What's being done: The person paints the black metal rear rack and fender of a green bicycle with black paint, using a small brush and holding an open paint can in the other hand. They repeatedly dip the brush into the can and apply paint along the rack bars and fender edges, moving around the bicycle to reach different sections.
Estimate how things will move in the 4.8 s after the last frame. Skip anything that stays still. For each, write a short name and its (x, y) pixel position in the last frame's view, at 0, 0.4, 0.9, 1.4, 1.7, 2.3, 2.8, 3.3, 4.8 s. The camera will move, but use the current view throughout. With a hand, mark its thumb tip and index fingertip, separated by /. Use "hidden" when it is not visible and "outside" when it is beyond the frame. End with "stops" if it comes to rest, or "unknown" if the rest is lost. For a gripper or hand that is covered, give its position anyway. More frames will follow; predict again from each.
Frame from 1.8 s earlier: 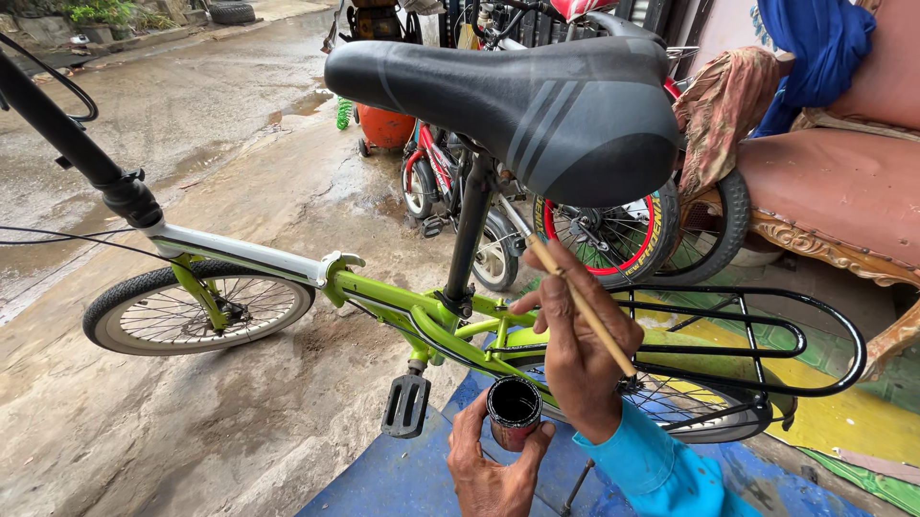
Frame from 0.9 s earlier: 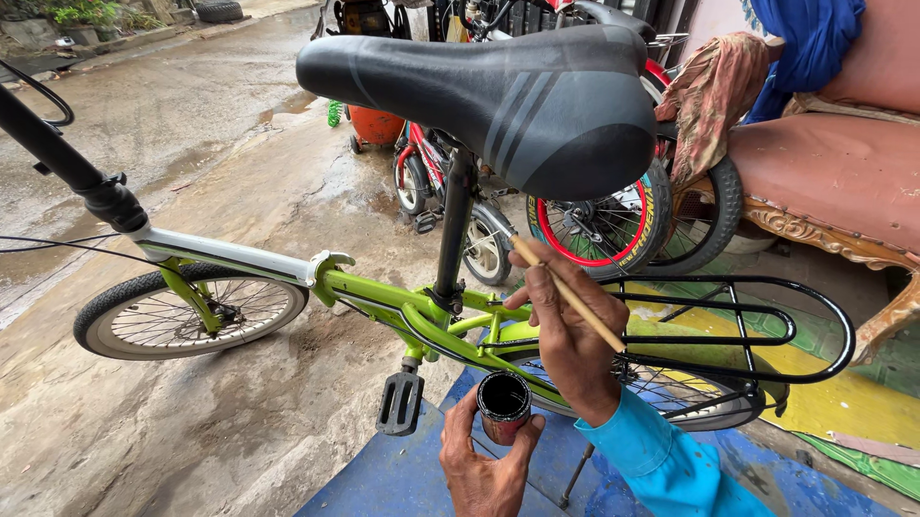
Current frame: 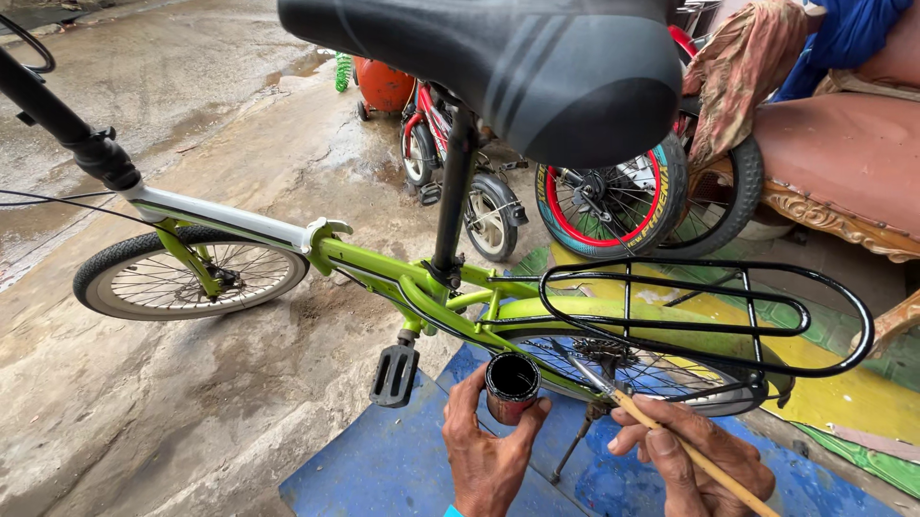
small wooden-handled paintbrush: (668, 435) (671, 453) (670, 466) (657, 466) (662, 470) (664, 477) (663, 480) (659, 477) (640, 469)
right hand: (658, 425)/(648, 396) (666, 445)/(656, 419) (672, 477)/(665, 443) (660, 478)/(652, 446) (662, 480)/(655, 446) (658, 473)/(652, 442) (655, 475)/(648, 447) (653, 478)/(648, 448) (640, 476)/(635, 446)

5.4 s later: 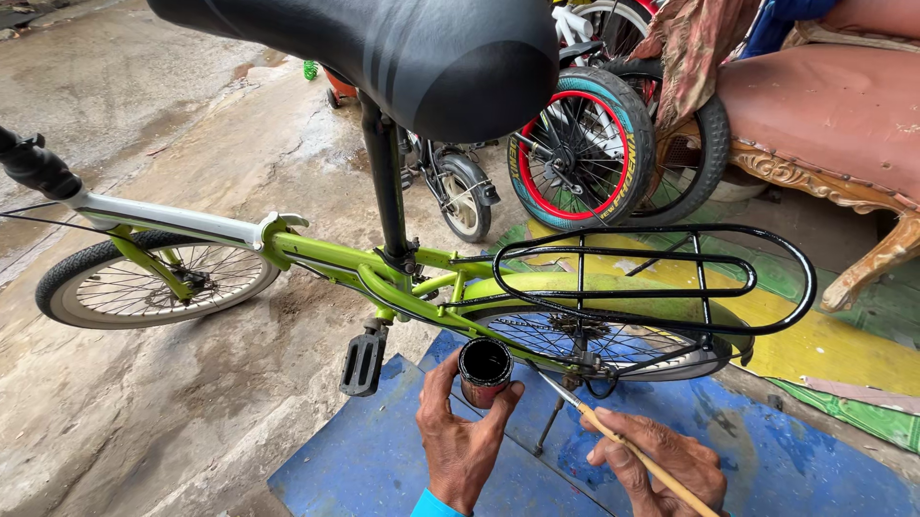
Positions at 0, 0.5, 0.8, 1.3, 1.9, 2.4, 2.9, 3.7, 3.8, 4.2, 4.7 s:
small red paint can: (484, 372) (488, 369) (492, 367) (511, 364) (533, 379) (553, 400) (555, 401) (533, 369) stops
small wooden-handled paintbrush: (625, 447) (655, 348) (601, 302) (570, 277) (663, 359) (619, 386) (623, 386) (588, 291) (581, 288) (591, 281) (614, 294)
left hand: (517, 388)/(471, 354) (518, 385)/(471, 350) (525, 383)/(476, 347) (544, 380)/(491, 343) (559, 410)/(521, 351) (575, 441)/(544, 369) (578, 441)/(547, 372) (562, 390)/(520, 353) stops
right hand: (612, 436)/(606, 408) (636, 337)/(631, 323) (589, 299)/(589, 288) (555, 275)/(558, 263) (650, 363)/(634, 351) (597, 392)/(592, 380) (598, 391)/(593, 375) (582, 293)/(575, 272) (573, 291)/(567, 270) (584, 280)/(580, 264) (605, 291)/(595, 272)

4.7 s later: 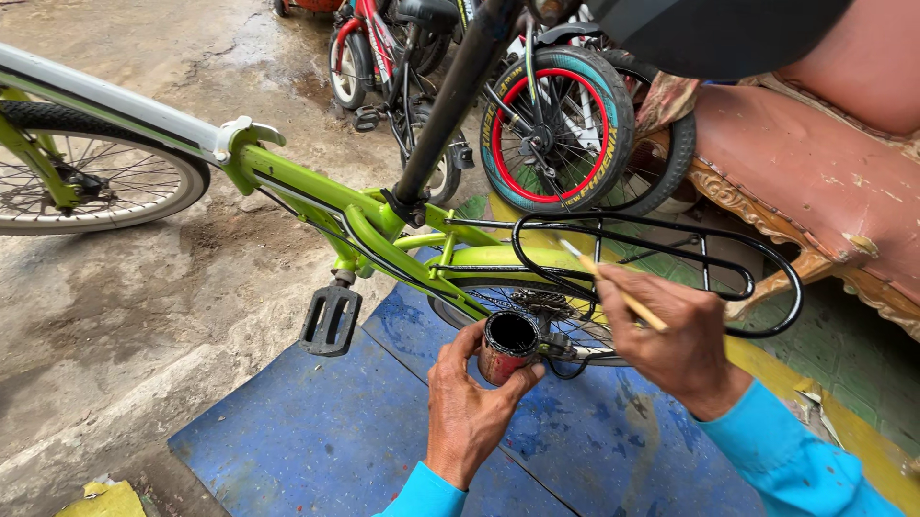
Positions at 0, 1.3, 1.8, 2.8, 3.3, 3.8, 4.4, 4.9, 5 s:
small red paint can: (509, 346) (512, 344) (520, 343) (524, 335) (539, 332) stops
small wooden-handled paintbrush: (612, 284) (574, 262) (582, 256) (502, 214) (500, 218) (522, 225) (522, 220) (544, 218) (546, 216)
left hand: (539, 372)/(495, 328) (542, 369)/(499, 325) (550, 369)/(502, 323) (555, 362)/(507, 318) (570, 359)/(522, 314) stops
right hand: (604, 280)/(598, 260) (563, 256)/(563, 243) (572, 249)/(571, 237) (505, 224)/(494, 216) (526, 235)/(507, 231) (544, 240)/(527, 233) (530, 231)/(515, 223) (556, 226)/(542, 224) (555, 228)/(545, 225)

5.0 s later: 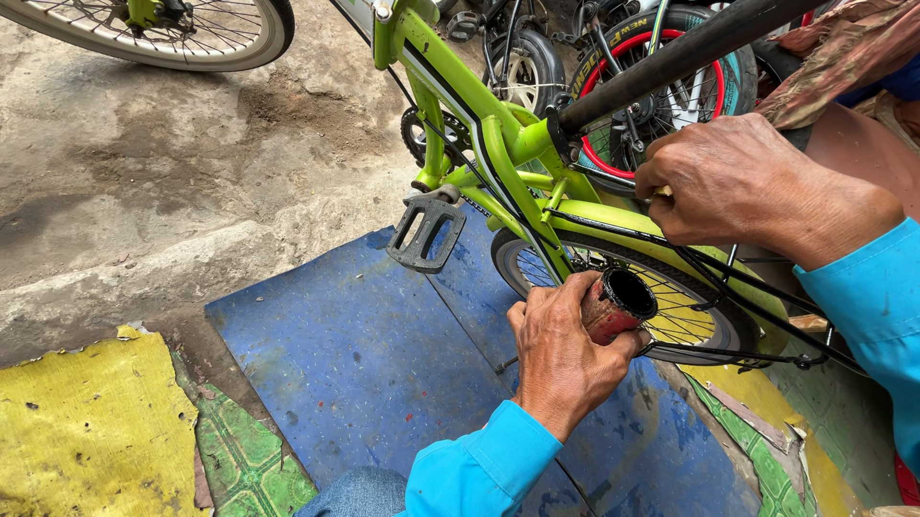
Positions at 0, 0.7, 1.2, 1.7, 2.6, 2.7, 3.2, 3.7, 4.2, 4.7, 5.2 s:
small red paint can: (620, 306) (617, 306) (613, 305) (587, 305) (561, 320) (561, 321) (564, 318) (567, 309) (580, 302) (588, 302) (592, 303)
small wooden-handled paintbrush: (660, 191) (658, 186) (605, 172) (759, 190) (650, 339) (652, 340) (652, 339) (683, 370) (668, 196) (592, 168) (571, 179)
left hand: (647, 341)/(602, 283) (646, 340)/(602, 282) (644, 339)/(598, 281) (609, 340)/(571, 276) (576, 362)/(566, 290) (576, 362)/(565, 289) (578, 359)/(565, 288) (591, 339)/(563, 288) (609, 335)/(569, 282) (616, 335)/(572, 278) (620, 339)/(577, 280)
right hand: (668, 206)/(653, 200) (657, 203)/(655, 197) (609, 187)/(631, 183) (721, 217)/(705, 199) (631, 346)/(634, 331) (632, 345)/(635, 330) (633, 349)/(632, 326) (681, 384)/(676, 356) (662, 211)/(662, 199) (616, 188)/(634, 190) (612, 197)/(601, 191)

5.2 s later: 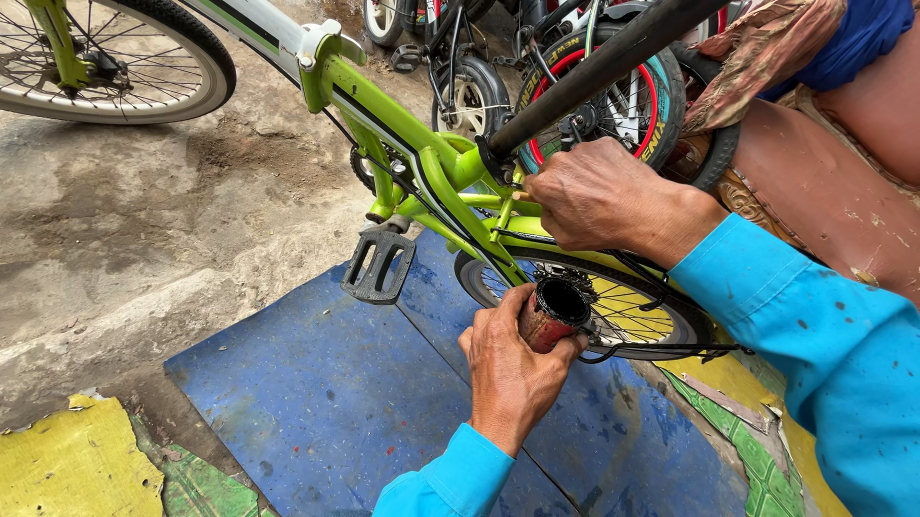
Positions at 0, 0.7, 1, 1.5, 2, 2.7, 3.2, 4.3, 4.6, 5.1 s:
small red paint can: (555, 313) (558, 313) (557, 313) (559, 311) (560, 312) (555, 313) (544, 313) (526, 315) (521, 314) (517, 316)
small wooden-handled paintbrush: (520, 195) (525, 185) (522, 187) (524, 186) (538, 174) (567, 183) (588, 181) (628, 250) (643, 256) (645, 259)
left hand: (585, 345)/(539, 292) (588, 343)/(541, 292) (586, 344)/(541, 292) (589, 343)/(541, 293) (591, 343)/(542, 293) (585, 344)/(537, 292) (573, 341)/(528, 294) (556, 341)/(512, 295) (552, 340)/(510, 297) (547, 342)/(502, 299)
right hand: (561, 209)/(551, 204) (555, 200)/(560, 197) (537, 196)/(551, 193) (538, 198)/(553, 197) (540, 188)/(553, 188) (562, 199)/(567, 196) (583, 196)/(584, 189) (637, 271)/(617, 249) (653, 283)/(635, 257) (634, 265)/(628, 247)

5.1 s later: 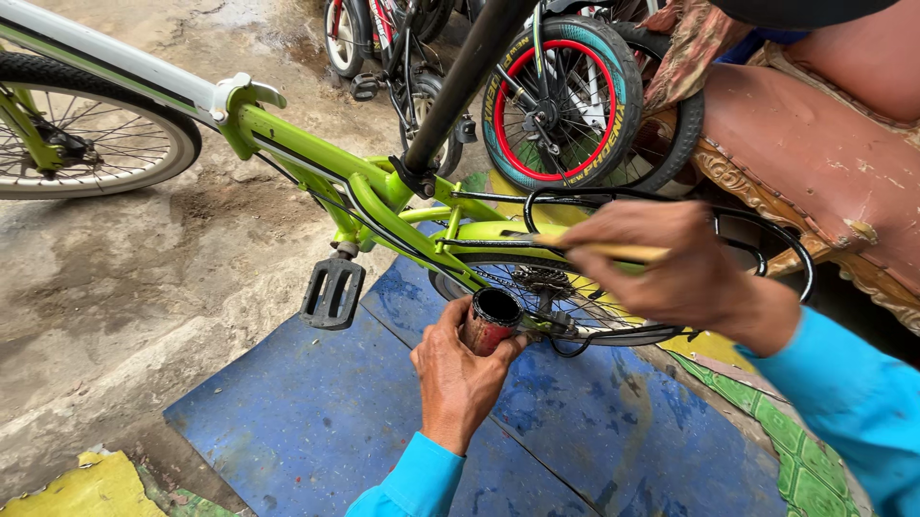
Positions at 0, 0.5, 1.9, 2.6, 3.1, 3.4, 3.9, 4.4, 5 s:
small red paint can: (492, 320) (499, 319) (388, 299) (395, 303) (393, 304) (404, 307) (409, 311) (406, 313) (400, 316)
small wooden-handled paintbrush: (589, 247) (628, 190) (480, 302) (533, 327) (541, 338) (537, 386) (569, 385) (547, 379) (632, 415)
left hand: (524, 342)/(476, 305) (530, 343)/(485, 305) (424, 315)/(392, 291) (427, 318)/(398, 293) (427, 323)/(399, 298) (436, 327)/(408, 298) (439, 331)/(412, 305) (437, 334)/(407, 312) (429, 338)/(398, 306)
right hand: (580, 254)/(570, 237) (607, 193)/(602, 178) (478, 312)/(481, 289) (534, 341)/(540, 318) (535, 350)/(546, 327) (539, 395)/(547, 373) (570, 395)/(576, 377) (552, 388)/(556, 370) (632, 430)/(641, 415)

